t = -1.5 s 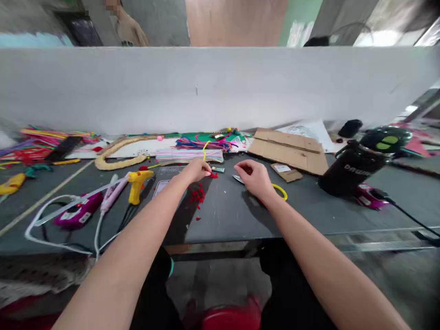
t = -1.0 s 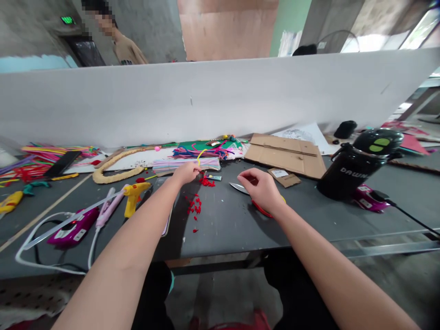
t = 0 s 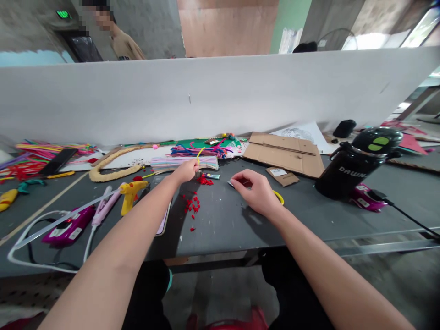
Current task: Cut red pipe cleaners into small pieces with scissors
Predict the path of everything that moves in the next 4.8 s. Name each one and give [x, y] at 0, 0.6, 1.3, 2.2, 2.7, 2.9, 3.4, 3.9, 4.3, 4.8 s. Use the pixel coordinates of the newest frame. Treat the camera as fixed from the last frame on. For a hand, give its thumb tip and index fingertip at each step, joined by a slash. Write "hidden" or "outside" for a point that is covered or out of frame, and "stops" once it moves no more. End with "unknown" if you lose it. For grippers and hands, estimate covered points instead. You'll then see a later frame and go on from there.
left hand: [197, 167]/[198, 169] [202, 174]/[202, 176] [195, 180]/[194, 181] [203, 175]/[206, 177] [207, 189]/[212, 186] [219, 204]/[225, 200] [177, 184]/[180, 185] [177, 179]/[176, 181] [203, 172]/[205, 174] [178, 178]/[187, 177]
right hand: [233, 182]/[231, 182] [233, 183]/[231, 185] [232, 185]/[230, 187] [232, 186]/[230, 188] [230, 191]/[225, 190] [224, 199]/[220, 201] [220, 197]/[221, 195] [222, 198]/[220, 197] [227, 195]/[224, 195] [229, 194]/[227, 193]

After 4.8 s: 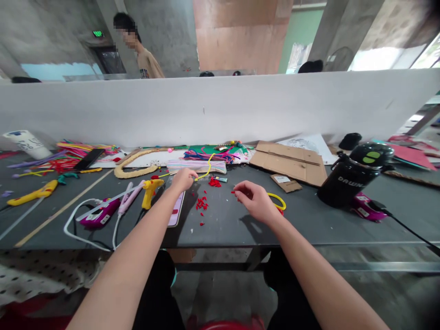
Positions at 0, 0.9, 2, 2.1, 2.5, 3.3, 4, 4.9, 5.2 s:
scissors with red and yellow handles: [272, 200] [272, 200] [272, 200] [272, 200] [272, 200] [272, 200] [272, 200] [241, 187] [228, 184]
small lighter: [221, 179] [221, 179] [221, 179] [221, 179] [221, 179] [221, 177] [242, 176] hidden hidden
small red pipe cleaner piece: hidden [219, 201] [202, 213] [203, 212] [205, 214] [180, 198] [172, 196] stops
left hand: [191, 178]/[198, 178] [218, 206]/[222, 206] [202, 212]/[202, 218] [203, 212]/[202, 219] [204, 215]/[204, 222] [179, 197]/[181, 205] [172, 197]/[173, 207] stops
right hand: [237, 193]/[234, 192] [219, 200]/[220, 195] [204, 210]/[206, 217] [205, 210]/[207, 218] [205, 212]/[208, 222] [222, 182]/[220, 178] [248, 179]/[245, 175] [252, 193]/[249, 192] [239, 187]/[237, 186]

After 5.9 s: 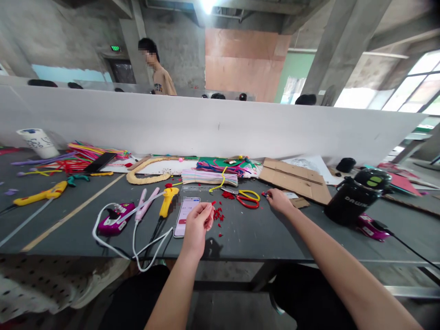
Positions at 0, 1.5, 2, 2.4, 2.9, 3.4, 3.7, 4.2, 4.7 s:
small lighter: [265, 194] [239, 203] [247, 199] [251, 191] [242, 195] stops
small red pipe cleaner piece: [213, 204] [233, 199] [240, 192] [246, 185] [238, 192] stops
left hand: [212, 205]/[212, 213] [234, 198]/[234, 211] [237, 190]/[239, 202] [246, 184]/[245, 196] [238, 185]/[236, 198] [238, 187]/[235, 199] stops
right hand: [269, 198]/[267, 195] [240, 190]/[237, 213] [246, 189]/[246, 205] [252, 184]/[253, 198] [241, 188]/[244, 199] [241, 190]/[244, 200] [242, 187]/[244, 202] [241, 191]/[245, 202] [241, 193]/[244, 203]

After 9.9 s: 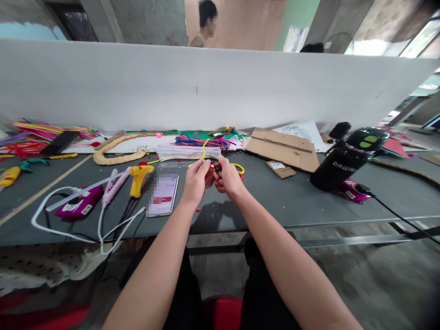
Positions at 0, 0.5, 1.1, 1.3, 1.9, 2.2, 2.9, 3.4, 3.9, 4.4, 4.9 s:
small lighter: [218, 169] [217, 168] [217, 169] [217, 169] [219, 168] [218, 168] [223, 165] [245, 166] [232, 176] [228, 178] [226, 180]
small red pipe cleaner piece: [212, 164] [212, 165] [212, 164] [212, 164] [211, 165] [210, 164] [208, 164] [196, 180] hidden hidden hidden
left hand: [212, 161]/[207, 173] [212, 161]/[208, 172] [212, 161]/[209, 172] [213, 161]/[209, 172] [211, 161]/[208, 174] [210, 161]/[207, 176] [207, 160]/[205, 173] [197, 180]/[195, 185] [193, 183]/[192, 184] [192, 185]/[191, 186] [191, 186]/[191, 186]
right hand: [218, 157]/[219, 175] [218, 157]/[219, 175] [217, 162]/[219, 175] [216, 162]/[219, 175] [219, 152]/[220, 176] [218, 159]/[219, 176] [227, 150]/[223, 172] [249, 148]/[244, 173] [231, 158]/[233, 183] [226, 162]/[230, 183] [223, 163]/[228, 185]

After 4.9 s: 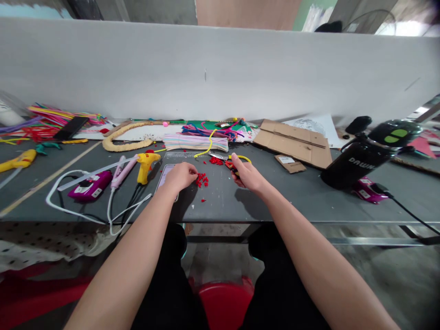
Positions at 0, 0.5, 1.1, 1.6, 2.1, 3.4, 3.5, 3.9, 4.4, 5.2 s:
small lighter: [234, 171] [232, 168] [231, 166] [230, 168] [233, 166] [234, 163] [233, 161] [235, 157] [236, 153] [233, 158]
small red pipe cleaner piece: hidden hidden hidden hidden [214, 158] [214, 154] [216, 152] [221, 157] [222, 154] [227, 153]
left hand: [197, 176]/[197, 176] [196, 165]/[201, 163] [199, 163]/[202, 165] [195, 172]/[199, 174] [212, 161]/[215, 160] [212, 156]/[216, 155] [216, 156]/[217, 150] [224, 161]/[219, 155] [224, 157]/[222, 161] [228, 153]/[225, 158]
right hand: [231, 153]/[235, 176] [230, 156]/[233, 176] [231, 155]/[235, 175] [229, 156]/[232, 175] [234, 154]/[237, 176] [234, 149]/[236, 172] [234, 148]/[235, 167] [222, 157]/[223, 161] [222, 152]/[224, 158] [238, 140]/[231, 166]

